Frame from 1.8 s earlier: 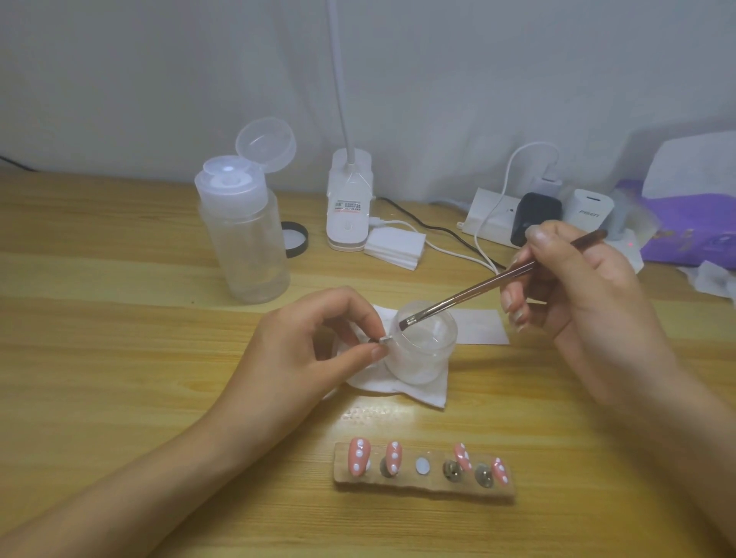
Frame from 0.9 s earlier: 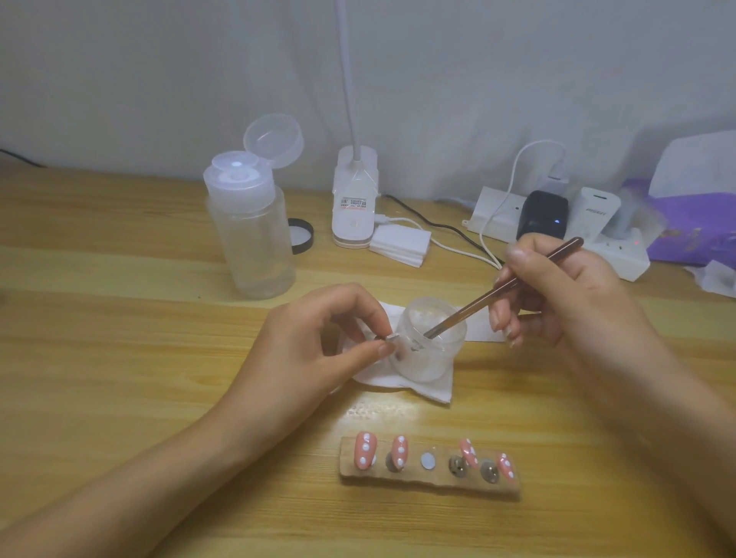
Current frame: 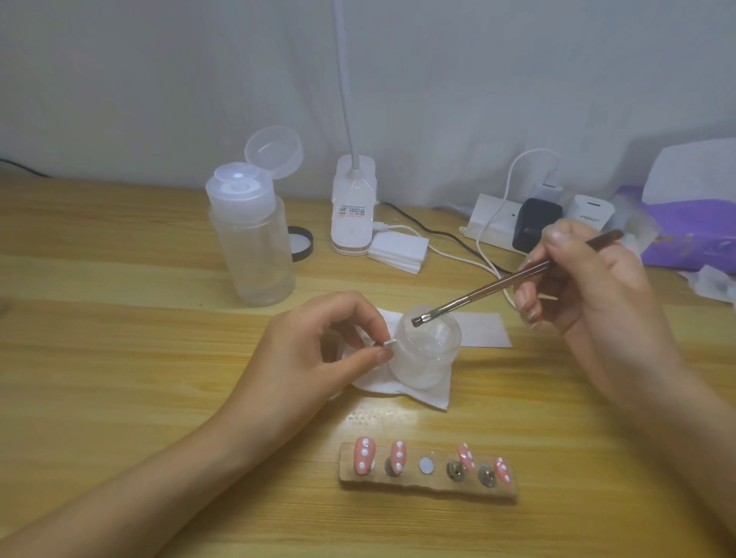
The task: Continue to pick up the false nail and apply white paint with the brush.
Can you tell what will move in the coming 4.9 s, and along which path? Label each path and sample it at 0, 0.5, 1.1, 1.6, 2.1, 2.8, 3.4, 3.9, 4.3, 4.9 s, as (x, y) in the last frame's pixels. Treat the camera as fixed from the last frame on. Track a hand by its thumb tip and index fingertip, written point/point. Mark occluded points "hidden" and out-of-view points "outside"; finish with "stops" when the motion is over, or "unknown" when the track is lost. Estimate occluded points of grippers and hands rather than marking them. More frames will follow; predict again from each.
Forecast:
thin copper-colored nail brush: (515, 278) (499, 296) (501, 289) (495, 296) (496, 294) (515, 271) (534, 294) (538, 294) (547, 308) (544, 313)
pink false nail with white dots: hidden hidden hidden hidden (419, 341) (416, 323) (369, 393) stops
small metal nail stand: (385, 343) (385, 343) (386, 344) (384, 343) (386, 344) (383, 335) (357, 311) (387, 332) (440, 469) (427, 457)
left hand: (389, 355)/(383, 351) (389, 357)/(384, 353) (392, 356)/(385, 350) (390, 356)/(383, 352) (390, 356)/(383, 350) (392, 345)/(381, 341) (363, 322)/(357, 317) (392, 348)/(376, 346) (460, 483)/(454, 463) (416, 414)/(384, 363)
right hand: (543, 225)/(538, 266) (498, 254)/(496, 292) (520, 237)/(515, 279) (498, 256)/(495, 295) (512, 249)/(510, 282) (555, 216)/(552, 255) (575, 240)/(565, 277) (591, 243)/(571, 282) (592, 267)/(576, 301) (600, 271)/(573, 301)

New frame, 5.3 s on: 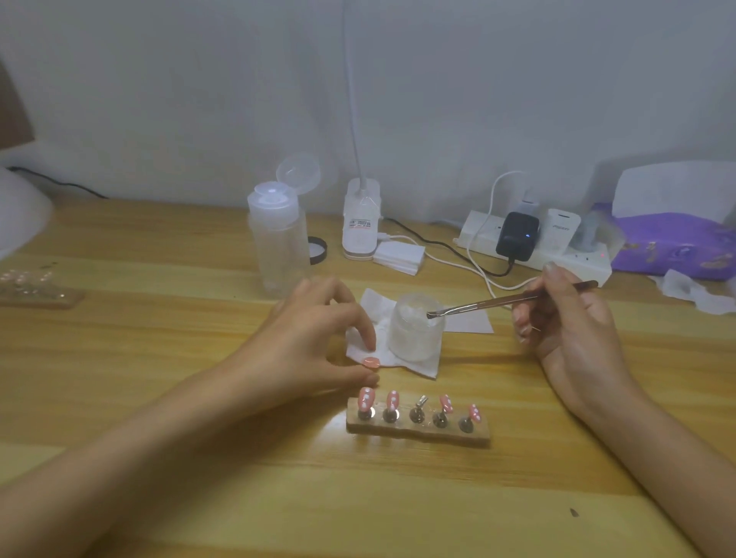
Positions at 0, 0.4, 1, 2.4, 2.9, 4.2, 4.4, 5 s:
thin copper-colored nail brush: (511, 300) (508, 299) (507, 298) (550, 293) (578, 301) (475, 381) stops
pink false nail with white dots: (370, 362) (372, 342) (374, 313) hidden hidden (355, 314) (373, 316) (391, 325)
left hand: (384, 376)/(379, 347) (380, 365)/(373, 357) (360, 316)/(375, 311) (419, 353)/(421, 248) (416, 353)/(424, 242) (358, 316)/(349, 313) (372, 309)/(362, 307) (404, 317)/(399, 307)
right hand: (549, 263)/(532, 289) (547, 265)/(530, 289) (546, 265)/(529, 291) (585, 257)/(569, 286) (596, 277)/(594, 275) (547, 377)/(474, 352) (448, 333)/(440, 312) (389, 341)/(393, 329)

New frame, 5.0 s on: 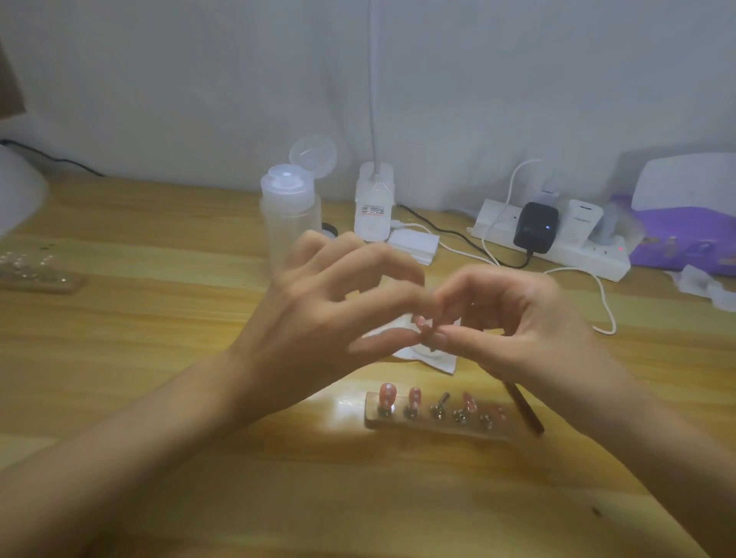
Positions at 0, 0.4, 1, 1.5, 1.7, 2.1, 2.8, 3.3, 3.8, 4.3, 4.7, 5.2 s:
thin copper-colored nail brush: (514, 394) (514, 394) (514, 394) (514, 394) (514, 394) (514, 394) (553, 387) (708, 372) (678, 296) (586, 259) (512, 287) (532, 297)
pink false nail with white dots: (421, 322) (452, 383) (446, 394) (445, 396) (440, 394) stops
pink dotted false nail on metal stand: (467, 406) (467, 406) (467, 406) (467, 406) (467, 406) (467, 406) (467, 406) (464, 404) (464, 409) (410, 266) (398, 279) (411, 275)
left hand: (433, 314)/(426, 302) (438, 419)/(450, 331) (449, 407)/(453, 349) (451, 415)/(451, 360) (459, 431)/(453, 353) (400, 439)/(399, 397) (466, 442)/(446, 380) (478, 412)/(466, 388) (458, 419)/(456, 410) (433, 274)/(427, 268) (404, 293)/(399, 291) (407, 283)/(410, 281)
right hand: (421, 340)/(423, 326) (447, 402)/(460, 386) (433, 410)/(459, 402) (436, 415)/(452, 396) (453, 403)/(464, 382) (507, 361)/(480, 354) (533, 342)/(532, 361) (604, 321)/(608, 328) (582, 263)/(610, 256) (572, 218)/(567, 233) (501, 261)/(507, 273) (552, 261)/(548, 270)

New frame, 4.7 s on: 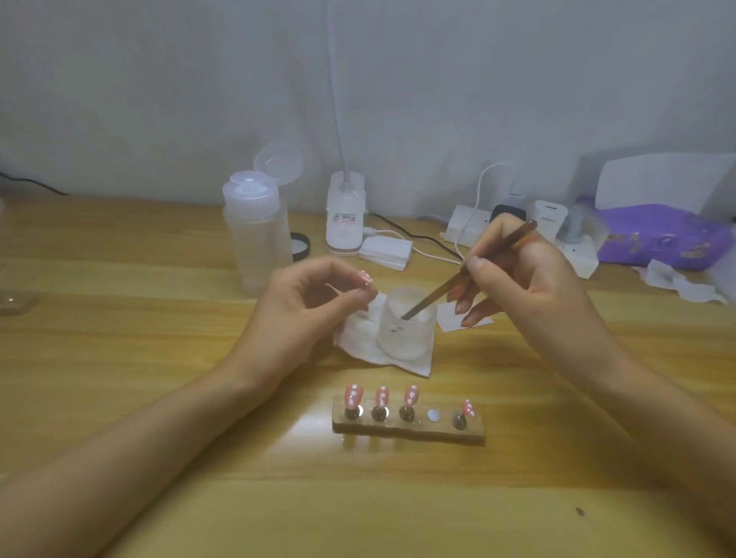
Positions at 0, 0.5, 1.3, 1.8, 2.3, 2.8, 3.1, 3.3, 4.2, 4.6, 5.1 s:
thin copper-colored nail brush: (468, 272) (492, 279) (480, 277) stops
pink dotted false nail on metal stand: (366, 280) (378, 274) (391, 303) stops
left hand: (372, 294)/(368, 292) (375, 284)/(378, 281) (387, 311)/(378, 310) stops
right hand: (468, 258)/(475, 268) (517, 254)/(514, 263) (513, 262)/(511, 274) stops

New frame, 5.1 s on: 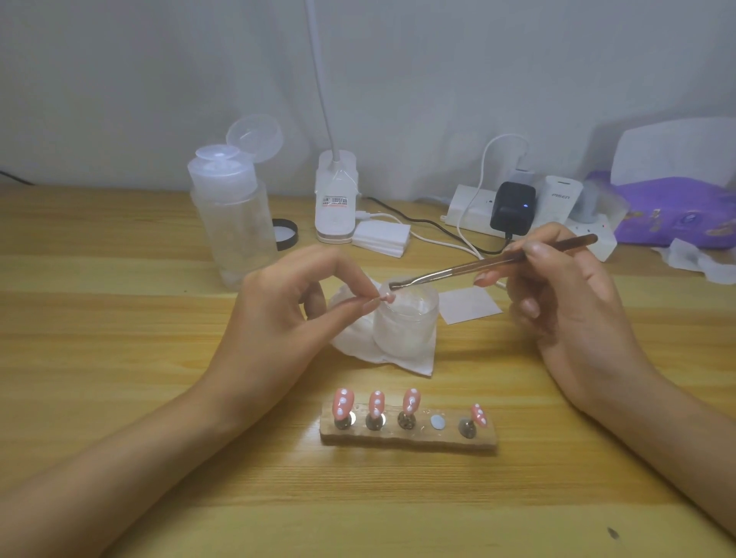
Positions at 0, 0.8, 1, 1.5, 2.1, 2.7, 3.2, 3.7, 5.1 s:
thin copper-colored nail brush: (493, 262) (493, 260) (491, 268) (491, 270) (495, 269) (561, 259) (602, 208) (386, 211) (479, 354)
pink dotted false nail on metal stand: (386, 297) (386, 298) (386, 294) (385, 292) (385, 293) (385, 293) (384, 293) (375, 290) (436, 411)
left hand: (383, 304)/(371, 306) (380, 304)/(370, 306) (379, 301)/(372, 304) (382, 302)/(371, 308) (377, 301)/(369, 309) (381, 301)/(370, 308) (379, 298)/(371, 305) (370, 295)/(339, 287) (269, 213)/(286, 293)
right hand: (522, 239)/(528, 257) (519, 238)/(527, 253) (519, 243)/(526, 256) (517, 247)/(526, 260) (521, 247)/(529, 260) (579, 251)/(578, 241) (620, 188)/(611, 173) (375, 296)/(384, 279) (431, 432)/(436, 427)

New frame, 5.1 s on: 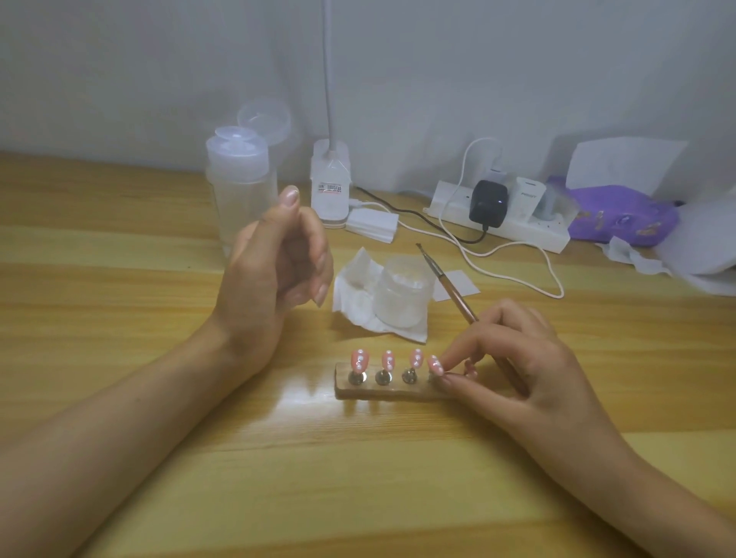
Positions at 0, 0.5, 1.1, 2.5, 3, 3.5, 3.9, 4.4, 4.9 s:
thin copper-colored nail brush: (473, 319) (485, 322) (501, 263) (493, 222) (468, 244) (483, 253) (480, 250) stops
small pink dotted false nail on metal stand: (470, 369) (469, 372) (481, 327) (381, 229) (390, 255) (390, 268) stops
left hand: (297, 193)/(315, 264) (302, 195)/(327, 265) (385, 263)/(398, 244) (372, 239)/(374, 244) (381, 260)/(378, 260) (379, 272)/(373, 278) (381, 275)/(375, 279) (385, 278)/(379, 283) (388, 278)/(377, 283)
right hand: (432, 384)/(437, 379) (449, 387)/(461, 383) (459, 332)/(472, 328) (499, 187)/(510, 211) (458, 217)/(474, 243) (508, 216)/(511, 243) (511, 216)/(507, 244) (504, 218)/(503, 245) (505, 219)/(504, 245)

